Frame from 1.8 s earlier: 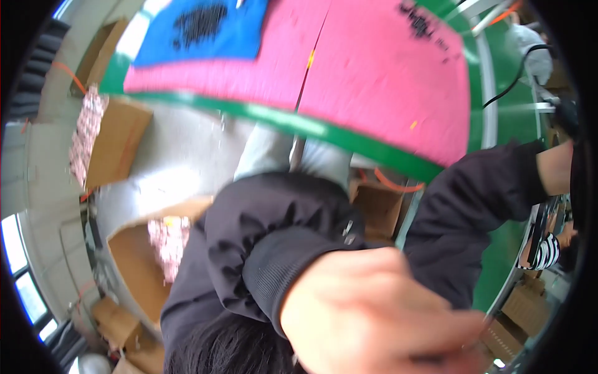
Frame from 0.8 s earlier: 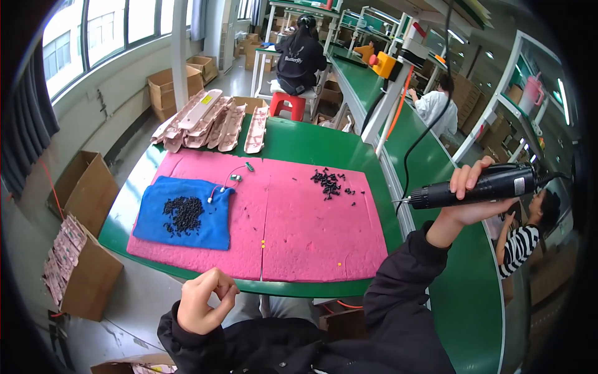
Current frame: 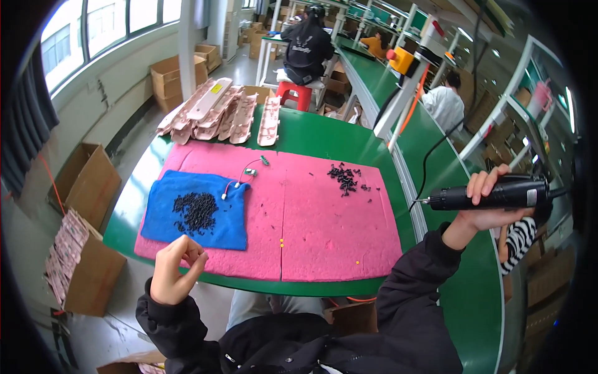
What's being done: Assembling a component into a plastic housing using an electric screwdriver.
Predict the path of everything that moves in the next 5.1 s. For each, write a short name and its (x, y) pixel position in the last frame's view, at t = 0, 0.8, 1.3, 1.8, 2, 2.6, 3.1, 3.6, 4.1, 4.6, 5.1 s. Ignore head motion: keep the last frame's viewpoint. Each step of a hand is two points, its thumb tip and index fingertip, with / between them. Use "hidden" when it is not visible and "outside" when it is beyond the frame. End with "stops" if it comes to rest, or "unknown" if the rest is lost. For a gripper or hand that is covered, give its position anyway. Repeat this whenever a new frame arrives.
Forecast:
black electric screwdriver: (491, 194) (511, 210) (509, 210) (521, 213) (524, 212) (534, 210) (515, 200) (498, 187) (497, 193) (508, 191) (508, 189)
pink plastic housing shell: (269, 121) (269, 121) (269, 121) (269, 121) (269, 121) (269, 121) (269, 121) (268, 117) (310, 178) (336, 244) (329, 223)
left hand: (201, 258)/(192, 260) (337, 219)/(337, 218) (350, 196)/(346, 192) (368, 198)/(365, 194) (373, 201)/(369, 197) (380, 203)/(378, 199) (324, 149)/(308, 136) (297, 127)/(283, 122) (340, 219)/(344, 200) (369, 263)/(378, 249) (360, 242)/(363, 229)
right hand: (529, 218)/(501, 167) (526, 244)/(529, 201) (528, 242)/(530, 203) (537, 239)/(536, 204) (541, 232)/(537, 201) (538, 208)/(530, 197) (535, 201)/(523, 183) (521, 187)/(506, 167) (523, 193)/(507, 173) (530, 192)/(514, 172) (529, 188)/(512, 168)

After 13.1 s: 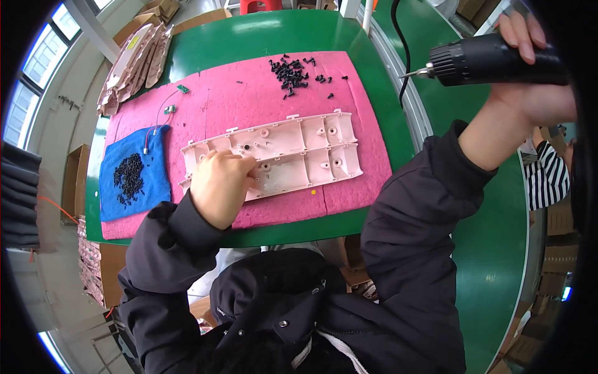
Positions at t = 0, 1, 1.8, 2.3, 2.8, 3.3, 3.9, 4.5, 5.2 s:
black electric screwdriver: (495, 62) (401, 66) (434, 126) (408, 127) (431, 113) (456, 85) (462, 92) (442, 83) (412, 78)
green circuit board with red wire: (183, 89) (183, 89) (183, 89) (183, 89) (179, 96) (190, 131) (220, 203) (182, 206) (239, 192)
small black screw: hidden hidden (263, 182) (267, 173) (271, 164) (305, 130) (325, 126) (314, 125) (301, 127)
left hand: (249, 184)/(245, 176) (281, 160)/(294, 146) (257, 190)/(259, 179) (253, 178)/(266, 168) (178, 100)/(178, 86) (64, 93)/(65, 73) (213, 214)/(219, 201) (186, 206)/(179, 196) (232, 202)/(231, 184)

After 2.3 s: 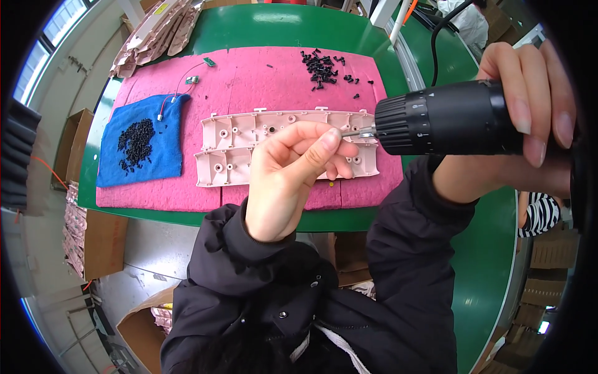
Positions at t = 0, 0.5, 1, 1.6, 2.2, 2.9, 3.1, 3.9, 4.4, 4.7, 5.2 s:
black electric screwdriver: (472, 118) (480, 113) (486, 100) (492, 105) (479, 96) (461, 87) (449, 87) (296, 118) (252, 121) (214, 140) (182, 151)
green circuit board with red wire: (209, 62) (207, 65) (221, 100) (252, 174) (209, 172) (271, 167) (267, 162) (255, 163) (256, 162) (253, 162) (249, 165)
small black screw: (342, 138) (342, 132) (355, 113) (375, 113) (364, 110) (352, 110) (342, 112) (224, 159) (207, 154) hidden hidden
left hand: (325, 141)/(336, 135) (208, 67)/(211, 54) (107, 15)/outside (249, 182)/(257, 169) (218, 170)/(212, 158) (264, 175)/(268, 155) (259, 171)/(258, 155) (232, 172)/(236, 161) (230, 166)/(230, 158) (224, 169)/(223, 159) (217, 172)/(214, 166)

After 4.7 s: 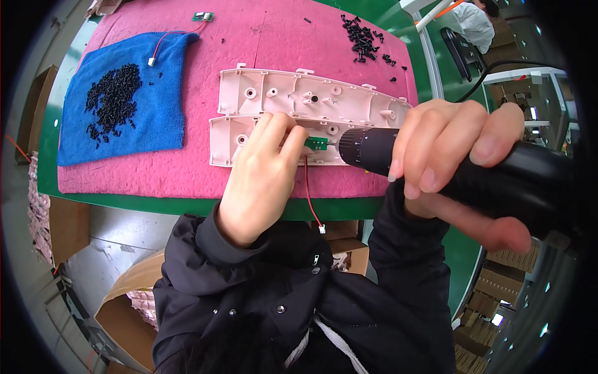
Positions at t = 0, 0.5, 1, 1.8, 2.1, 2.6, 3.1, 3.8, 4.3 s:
black electric screwdriver: (458, 168) (432, 182) (424, 190) outside outside outside hidden (505, 180) (496, 264)
small black screw: (222, 40) (222, 40) (222, 40) (222, 40) (222, 40) (222, 40) (227, 40) (250, 136) (258, 142)
left hand: (295, 153)/(300, 140) (284, 158)/(286, 149) (273, 157)/(274, 146) (286, 194)/(286, 173) (201, 146)/(187, 128) (176, 163)/(164, 147) (165, 165)/(134, 138) (200, 213)/(190, 186) (215, 215)/(202, 200)
right hand: (497, 286)/(494, 148) (475, 318)/(457, 161) (431, 341)/(417, 188) unknown

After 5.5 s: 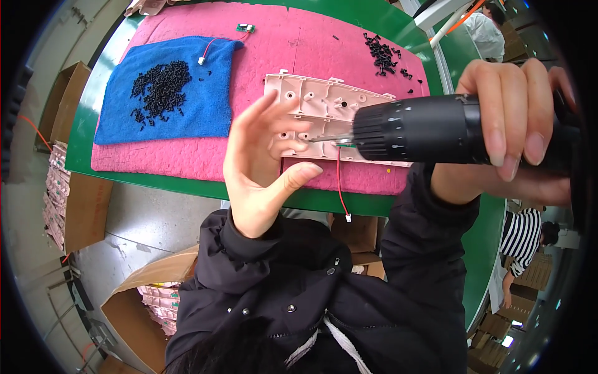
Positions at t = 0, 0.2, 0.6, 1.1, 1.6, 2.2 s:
black electric screwdriver: (464, 122) (464, 121) (436, 105) (410, 108) (473, 132) (477, 111)
left hand: (311, 149)/(288, 114) (320, 145)/(324, 123) (324, 136)/(325, 129) (313, 140)/(314, 131) (133, 104)/(126, 93) (142, 85)/(144, 82)

